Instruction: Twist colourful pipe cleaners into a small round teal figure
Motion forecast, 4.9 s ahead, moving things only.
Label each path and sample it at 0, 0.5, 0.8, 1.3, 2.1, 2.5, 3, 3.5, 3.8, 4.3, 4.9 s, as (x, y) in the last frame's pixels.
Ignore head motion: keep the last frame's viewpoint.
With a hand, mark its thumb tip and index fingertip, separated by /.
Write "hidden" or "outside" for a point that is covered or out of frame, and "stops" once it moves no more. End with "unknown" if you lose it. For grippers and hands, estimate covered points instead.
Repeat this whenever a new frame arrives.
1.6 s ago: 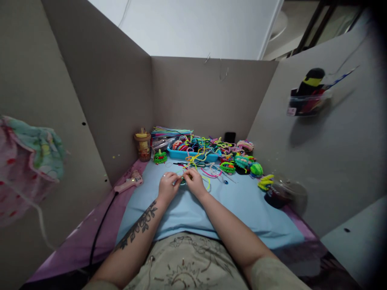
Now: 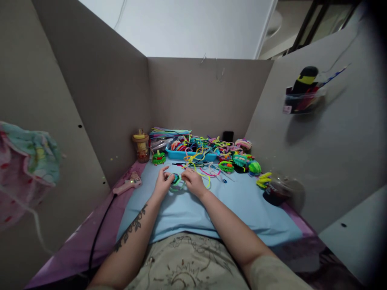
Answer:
small round teal pipe cleaner figure: (175, 178) (179, 171) (183, 166) (183, 165) (184, 167) (185, 166) (185, 167) (184, 167) (184, 169) (183, 173) (168, 168)
neon yellow pipe cleaner: (209, 180) (209, 181) (209, 184) (209, 182) (210, 181) (210, 181) (211, 182) (211, 182) (211, 181) (211, 182) (182, 174)
left hand: (175, 175)/(170, 167) (178, 177)/(176, 170) (184, 170)/(180, 163) (185, 169)/(180, 160) (186, 171)/(183, 164) (186, 173)/(182, 163) (184, 173)/(183, 164) (184, 174)/(182, 166) (185, 176)/(185, 174) (182, 179)/(184, 179) (171, 170)/(171, 170)
right hand: (184, 178)/(181, 179) (187, 174)/(185, 176) (187, 173)/(185, 176) (188, 172)/(185, 174) (189, 170)/(189, 173) (190, 170)/(190, 173) (190, 171)/(188, 173) (189, 172)/(188, 175) (189, 173)/(188, 177) (187, 176)/(186, 180) (191, 174)/(187, 172)

